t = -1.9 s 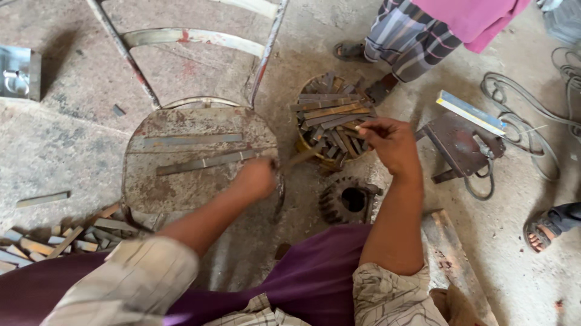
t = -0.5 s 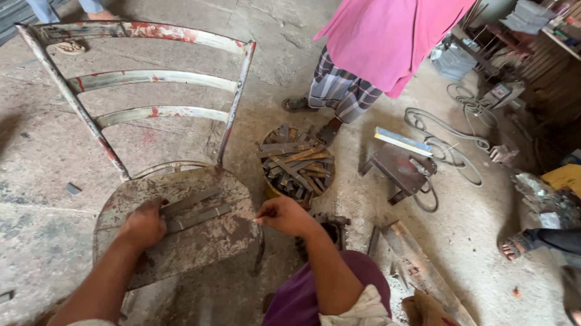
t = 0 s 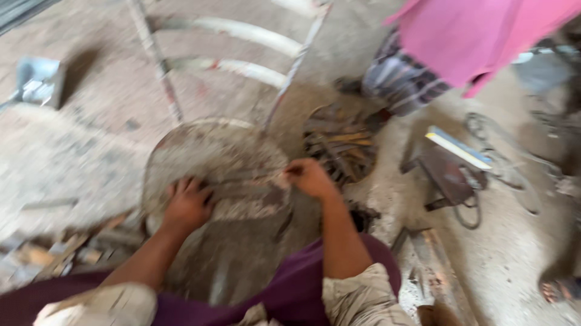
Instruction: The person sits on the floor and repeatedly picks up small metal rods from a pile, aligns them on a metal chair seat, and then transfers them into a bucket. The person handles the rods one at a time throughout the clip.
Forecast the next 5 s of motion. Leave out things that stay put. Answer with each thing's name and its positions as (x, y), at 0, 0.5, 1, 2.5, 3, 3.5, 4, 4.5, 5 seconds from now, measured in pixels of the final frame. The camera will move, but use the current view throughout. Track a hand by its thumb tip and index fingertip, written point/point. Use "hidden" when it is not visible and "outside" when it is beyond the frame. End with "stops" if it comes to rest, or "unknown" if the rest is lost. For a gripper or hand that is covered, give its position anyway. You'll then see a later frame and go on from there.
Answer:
chalk-marked grey metal strip: (238, 182) (223, 180) (227, 178) (221, 180) (221, 180) (224, 183) (222, 184) (224, 179) (224, 179)
small white chalk piece: (284, 174) (287, 180) (275, 174) (264, 180) (264, 181) (247, 184) (230, 187) (262, 177) (297, 167)
left hand: (214, 200)/(211, 191) (218, 192)/(209, 186) (217, 194)/(217, 184) (218, 195)/(220, 186) (219, 196)/(220, 187) (219, 200)/(221, 190) (219, 199)/(221, 189) (219, 198)/(222, 188) (216, 192)/(219, 182)
right hand: (288, 177)/(287, 174) (287, 182)/(289, 179) (275, 173)/(276, 174) (266, 182)/(267, 179) (267, 185)/(265, 180) (264, 199)/(263, 197) (235, 190)/(232, 186) (230, 190)/(231, 188) (254, 217)/(253, 212)

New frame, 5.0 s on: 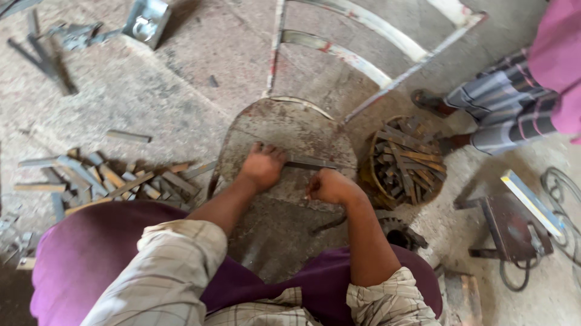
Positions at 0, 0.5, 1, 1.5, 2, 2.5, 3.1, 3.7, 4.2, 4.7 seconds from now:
blue-grey flat metal strip: (304, 165) (347, 192) (412, 134) (418, 140) (418, 140) hidden hidden hidden hidden hidden
chalk-marked grey metal strip: (304, 159) (304, 159) (304, 159) (301, 149) (337, 182) (408, 143) hidden hidden hidden hidden
small white chalk piece: (368, 163) (416, 163) (422, 175) (413, 175) (426, 171) (444, 181) (385, 190) (354, 183) (317, 171) (331, 172)
left hand: (280, 164)/(284, 155) (318, 194)/(321, 187) (329, 136)/(329, 125) (276, 144)/(276, 132) (311, 189)/(313, 174) (358, 141)/(363, 122) (213, 182)/(212, 178) (225, 266)/(224, 255) (207, 196)/(203, 195) (199, 171)/(202, 159)
right hand: (310, 198)/(309, 194) (418, 166)/(420, 163) (425, 177)/(426, 175) (417, 178)/(418, 176) (430, 174)/(432, 172) (446, 183)/(447, 182) (388, 193)/(388, 190) (357, 187)/(356, 183) (319, 177)/(318, 170) (334, 176)/(335, 173)

